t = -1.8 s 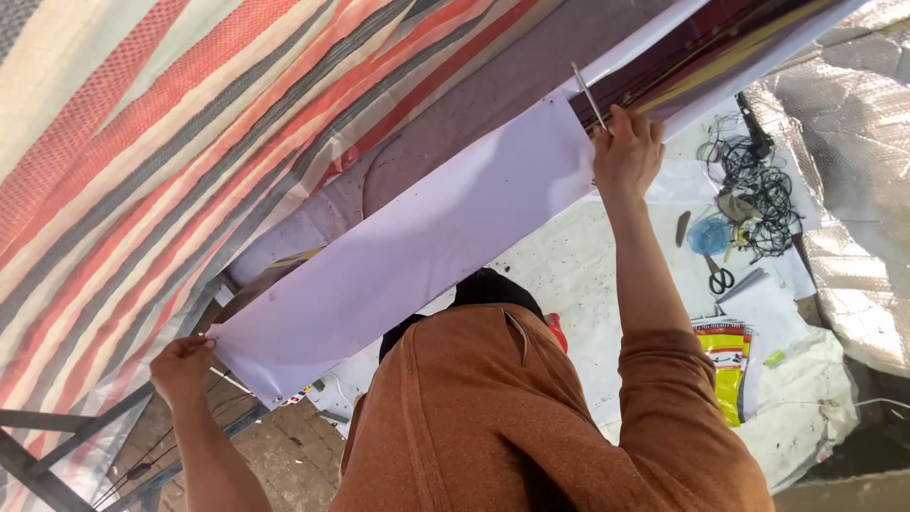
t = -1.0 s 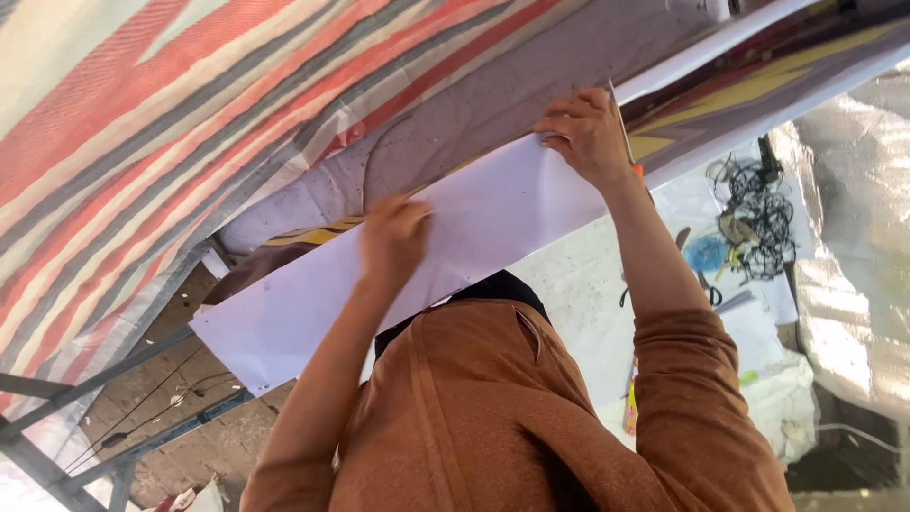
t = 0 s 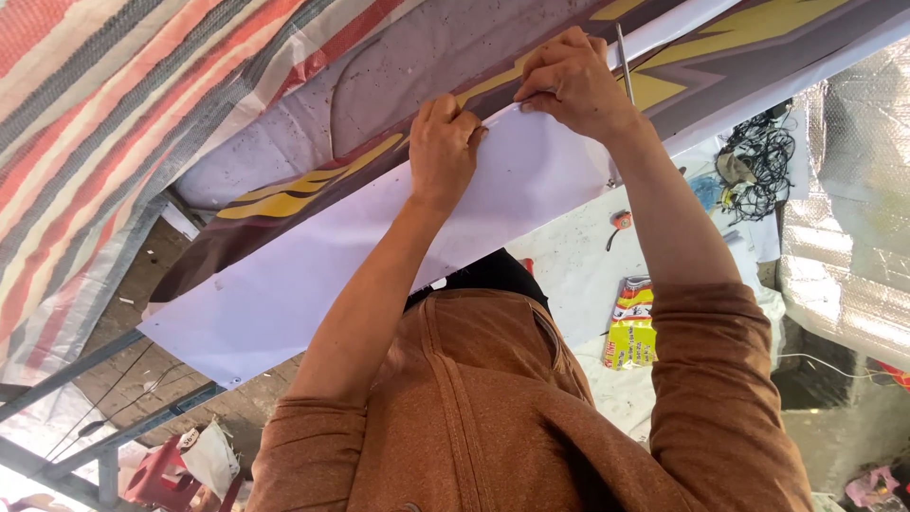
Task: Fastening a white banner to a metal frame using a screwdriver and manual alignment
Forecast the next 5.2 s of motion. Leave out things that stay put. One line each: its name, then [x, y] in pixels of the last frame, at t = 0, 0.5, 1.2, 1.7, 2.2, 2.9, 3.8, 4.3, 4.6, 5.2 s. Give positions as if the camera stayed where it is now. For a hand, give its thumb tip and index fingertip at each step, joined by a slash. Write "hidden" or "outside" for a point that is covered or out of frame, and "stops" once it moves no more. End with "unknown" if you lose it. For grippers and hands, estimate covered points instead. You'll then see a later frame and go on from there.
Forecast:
white banner with printed side: [448, 220] [454, 217] [458, 214] [458, 211] [463, 216] [453, 219] [435, 223] [431, 227] [430, 221] [412, 224]
left hand: [476, 128]/[473, 129] [486, 121]/[485, 121] [501, 121]/[491, 113] [494, 113]/[489, 120] [497, 128]/[483, 129] [480, 127]/[471, 131] [446, 145]/[438, 147] [435, 148]/[432, 153] [424, 155]/[419, 156] [394, 176]/[391, 170]
right hand: [519, 110]/[519, 101] [521, 94]/[525, 94] [510, 100]/[515, 103] [527, 90]/[534, 90] [521, 96]/[527, 102] [494, 110]/[503, 114] [461, 125]/[471, 126] [452, 131]/[460, 133] [451, 127]/[462, 134] [430, 136]/[436, 149]

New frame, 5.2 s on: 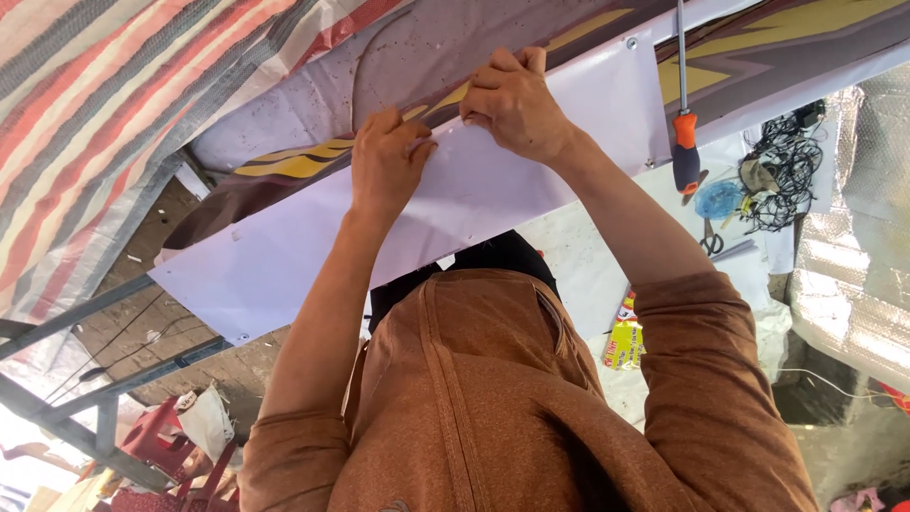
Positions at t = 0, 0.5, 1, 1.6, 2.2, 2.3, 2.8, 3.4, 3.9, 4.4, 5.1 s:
white banner with printed side: [441, 193] [436, 200] [428, 201] [418, 201] [412, 204] [412, 205] [416, 206] [418, 203] [407, 209] [402, 213] [401, 215]
left hand: [427, 142]/[425, 136] [420, 134]/[427, 136] [410, 151]/[406, 138] [365, 157]/[342, 184] [367, 152]/[362, 157] [402, 163]/[389, 151] [406, 156]/[392, 161] [397, 147]/[393, 154] [379, 173]/[367, 161] [378, 167]/[373, 160] [374, 171]/[367, 171]
right hand: [468, 104]/[474, 117] [441, 119]/[451, 126] [449, 111]/[453, 129] [448, 118]/[453, 134] [427, 121]/[438, 143] [429, 120]/[437, 141] [415, 135]/[428, 146] [416, 131]/[421, 148] [410, 131]/[414, 152] [389, 149]/[399, 156] [390, 148]/[397, 160]

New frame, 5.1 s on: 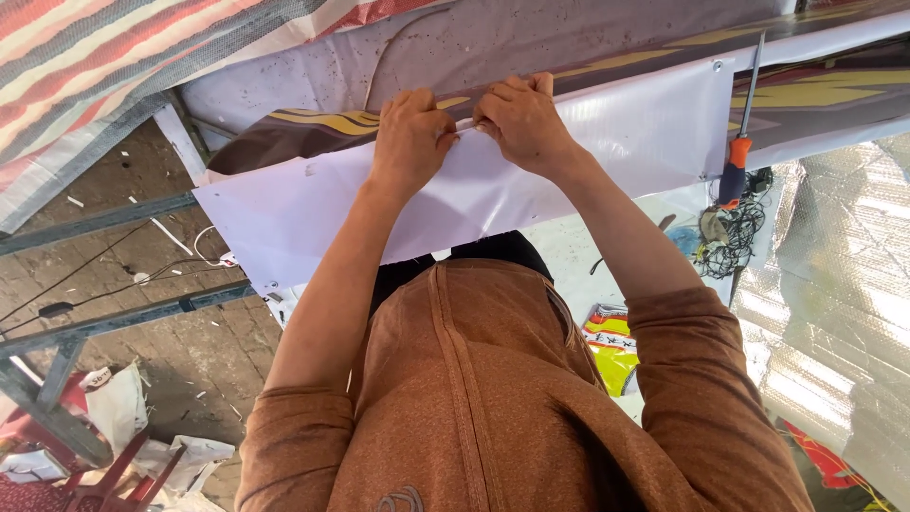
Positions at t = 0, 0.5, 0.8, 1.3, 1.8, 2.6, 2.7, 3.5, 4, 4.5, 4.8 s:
white banner with printed side: [472, 182] [468, 185] [467, 189] [468, 189] [463, 194] [460, 198] [459, 198] [453, 201] [452, 206] [478, 182] [478, 183]
left hand: [452, 135]/[449, 132] [430, 147]/[425, 132] [436, 148]/[428, 137] [403, 153]/[393, 139] [385, 155]/[382, 154] [349, 168]/[337, 165] [347, 165]/[340, 165] [305, 182]/[288, 158] [342, 172]/[328, 170] [338, 168]/[330, 174] [333, 164]/[327, 169]
right hand: [482, 113]/[485, 126] [471, 115]/[471, 131] [458, 125]/[464, 132] [443, 130]/[447, 140] [442, 135]/[441, 142] [423, 143]/[432, 142] [423, 143]/[431, 142] [398, 149]/[412, 150] [401, 142]/[405, 153] [372, 157]/[379, 159] [365, 146]/[372, 163]

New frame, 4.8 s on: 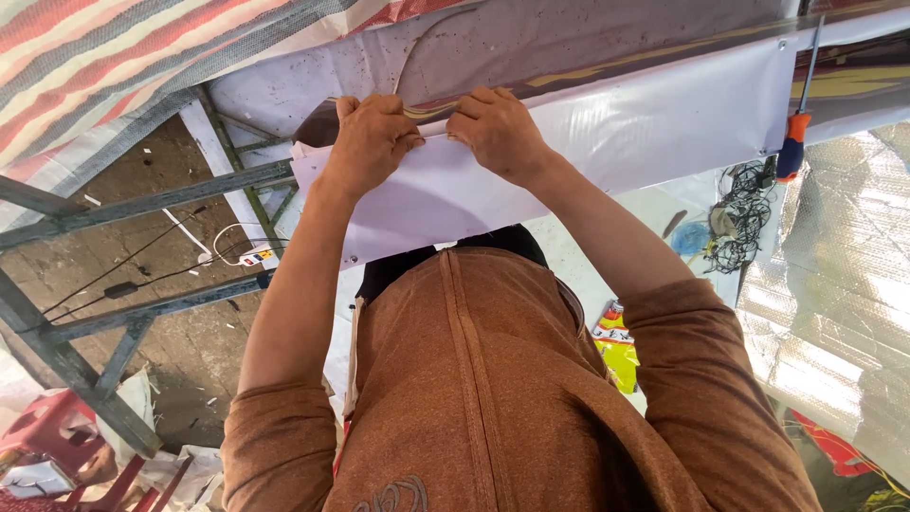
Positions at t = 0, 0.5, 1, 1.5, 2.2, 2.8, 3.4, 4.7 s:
white banner with printed side: [566, 154] [566, 152] [553, 151] [554, 154] [541, 157] [536, 158] [528, 161] [521, 161]
left hand: [419, 138]/[414, 143] [409, 146]/[398, 152] [406, 147]/[399, 149] [380, 146]/[376, 154] [349, 159]/[347, 160] [342, 155]/[345, 162] [330, 168]/[326, 165] [313, 168]/[305, 170]
right hand: [456, 119]/[463, 135] [456, 119]/[463, 134] [418, 134]/[423, 139] [408, 136]/[410, 138] [402, 133]/[404, 139] [367, 156]/[377, 151] [361, 149]/[373, 151] [332, 162]/[334, 159]

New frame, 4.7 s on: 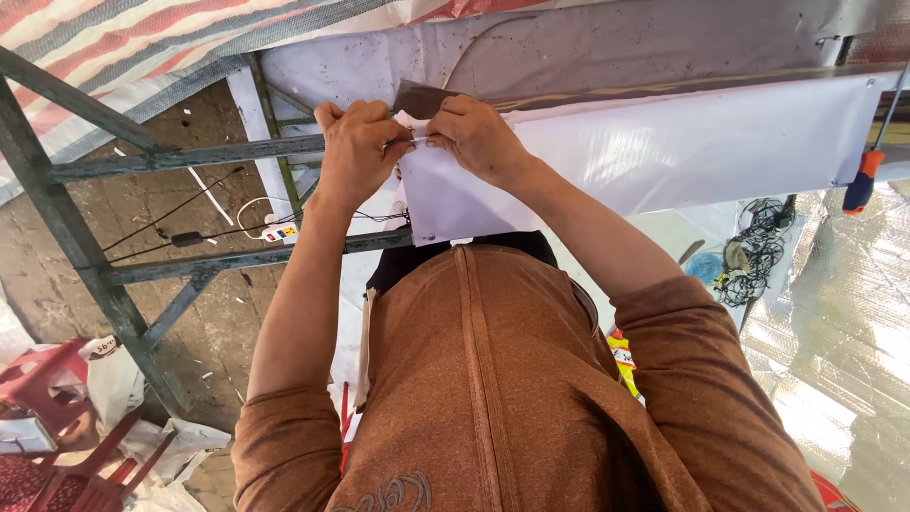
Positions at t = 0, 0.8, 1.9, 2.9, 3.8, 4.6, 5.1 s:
white banner with printed side: [626, 159] [626, 157] [631, 156] [633, 160] [646, 155] stops
right hand: [428, 138]/[433, 135] [427, 135]/[439, 137] [429, 136]/[439, 132] [445, 139]/[450, 137] [476, 132]/[477, 123] [442, 139]/[450, 135] [434, 133]/[442, 134]

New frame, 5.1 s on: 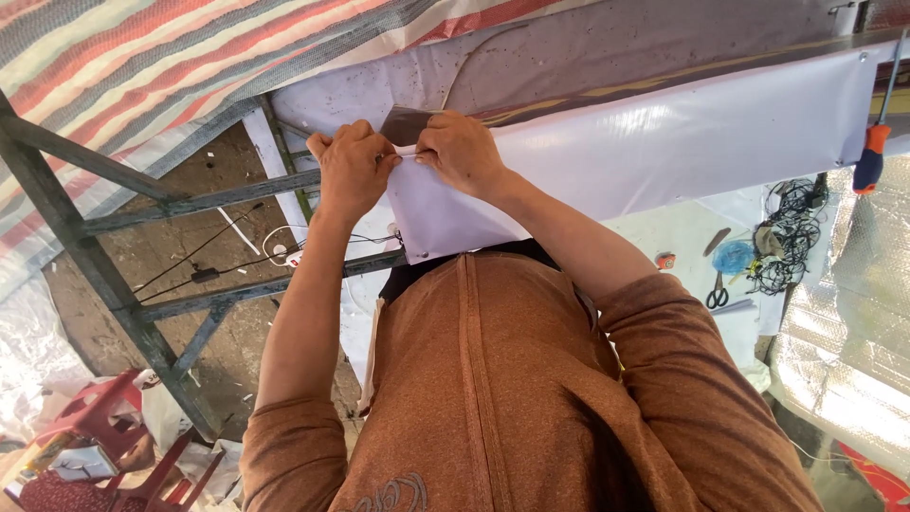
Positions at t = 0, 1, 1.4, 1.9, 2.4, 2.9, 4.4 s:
right hand: [418, 155]/[426, 156] [416, 160]/[425, 158] [414, 161]/[424, 159] [399, 161]/[410, 159] [449, 146]/[458, 142] [437, 150]/[453, 136] [501, 138]/[510, 135]

